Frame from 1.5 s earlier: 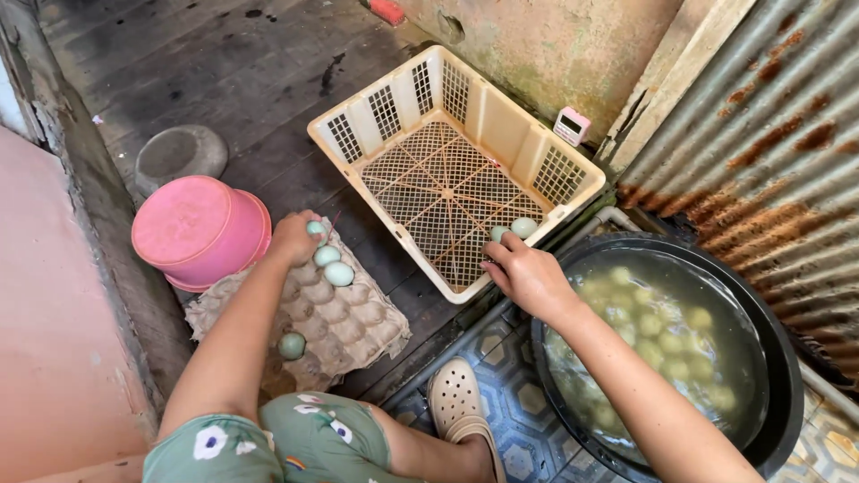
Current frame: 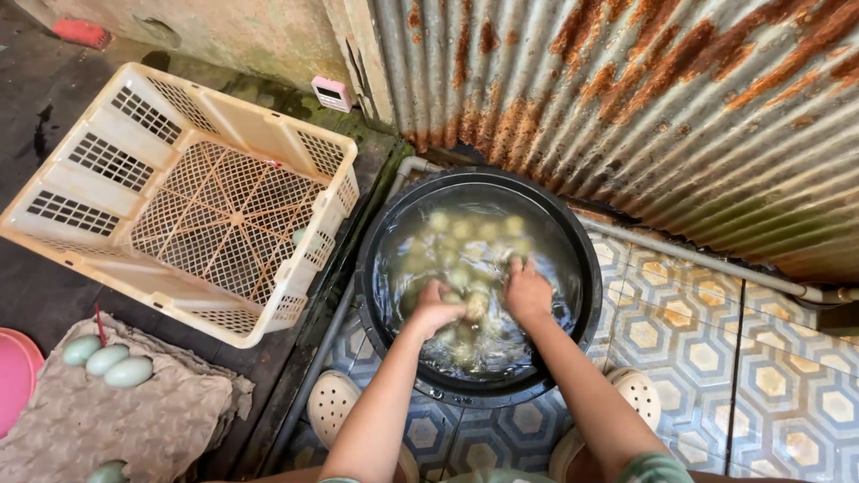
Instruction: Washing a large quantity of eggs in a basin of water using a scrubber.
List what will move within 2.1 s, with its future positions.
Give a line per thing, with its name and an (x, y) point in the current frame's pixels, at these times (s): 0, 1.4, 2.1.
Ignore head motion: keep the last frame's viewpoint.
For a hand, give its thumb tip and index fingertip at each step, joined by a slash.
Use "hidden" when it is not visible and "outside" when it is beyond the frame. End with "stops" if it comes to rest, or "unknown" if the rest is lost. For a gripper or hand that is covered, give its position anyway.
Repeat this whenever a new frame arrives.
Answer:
pale greenish egg: (472, 307) (455, 294) (459, 291)
left hand: (461, 312)/(447, 290) (445, 272)/(458, 266) (450, 269)/(462, 272)
right hand: (501, 277)/(511, 264) (449, 278)/(439, 273) (475, 262)/(479, 256)

